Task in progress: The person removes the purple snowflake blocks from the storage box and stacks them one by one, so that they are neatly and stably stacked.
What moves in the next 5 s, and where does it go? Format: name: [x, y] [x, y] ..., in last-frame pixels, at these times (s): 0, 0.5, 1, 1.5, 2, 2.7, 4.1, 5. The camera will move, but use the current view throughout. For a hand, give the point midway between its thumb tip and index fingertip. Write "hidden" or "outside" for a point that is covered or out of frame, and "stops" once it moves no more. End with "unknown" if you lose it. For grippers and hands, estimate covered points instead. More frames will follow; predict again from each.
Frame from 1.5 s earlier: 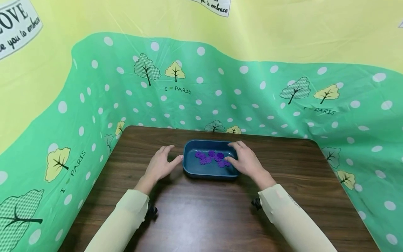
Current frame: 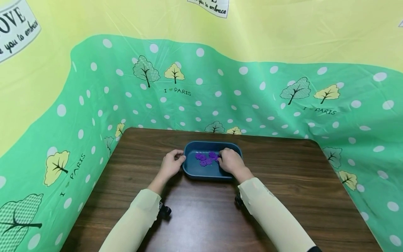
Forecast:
purple snowflake block: [219, 156] [220, 156] [219, 155] [219, 156] [222, 155] [237, 154] [262, 168] [261, 168]
right hand: [225, 159] [226, 158] [225, 156] [224, 156] [225, 157] [242, 155] [269, 168] [269, 170]

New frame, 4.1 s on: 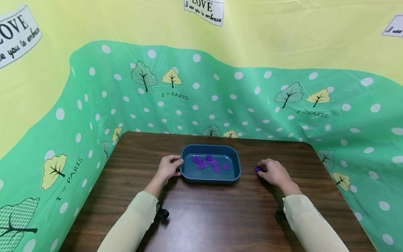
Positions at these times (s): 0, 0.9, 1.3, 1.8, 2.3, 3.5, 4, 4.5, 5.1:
right hand: [265, 170] [265, 171] [265, 171] [261, 163] [245, 152] [219, 162] stops

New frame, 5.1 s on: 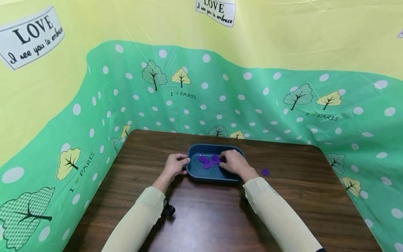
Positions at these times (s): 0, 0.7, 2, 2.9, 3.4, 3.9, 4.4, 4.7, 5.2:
purple snowflake block: [220, 160] [227, 159] [267, 168] [265, 170] stops
right hand: [225, 163] [232, 159] [274, 170] [274, 172] [273, 173] [273, 172] [274, 172] [276, 168] [271, 157]

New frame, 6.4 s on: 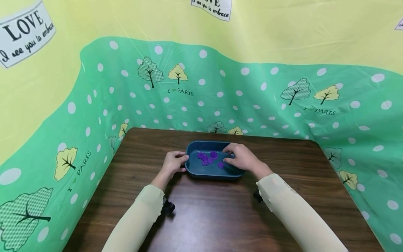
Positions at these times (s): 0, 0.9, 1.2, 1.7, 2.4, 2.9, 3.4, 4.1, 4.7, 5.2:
purple snowflake block: [221, 165] [221, 165] [221, 164] [221, 164] [221, 162] [226, 158] [238, 156] [258, 159] [265, 165] [264, 166]
right hand: [230, 157] [225, 166] [224, 165] [224, 166] [225, 163] [230, 159] [243, 158] [265, 161] [273, 166] [272, 167]

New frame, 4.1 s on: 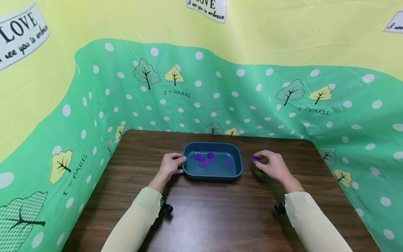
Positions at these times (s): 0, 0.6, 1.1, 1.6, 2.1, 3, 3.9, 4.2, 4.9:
purple snowflake block: [255, 159] [262, 165] stops
right hand: [262, 161] [270, 166] [268, 167] [268, 167] [268, 166] [267, 167] [267, 164] [263, 158] [240, 154]

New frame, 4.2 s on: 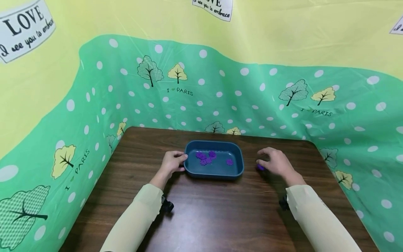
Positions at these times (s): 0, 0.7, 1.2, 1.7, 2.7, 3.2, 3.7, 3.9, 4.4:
purple snowflake block: [230, 162] [230, 162] hidden hidden [226, 161] [225, 161] [227, 159] [230, 157] [241, 155]
right hand: [265, 158] [242, 153] [231, 158] [231, 161] [231, 164] [229, 164] [231, 161] [233, 159] [245, 156]

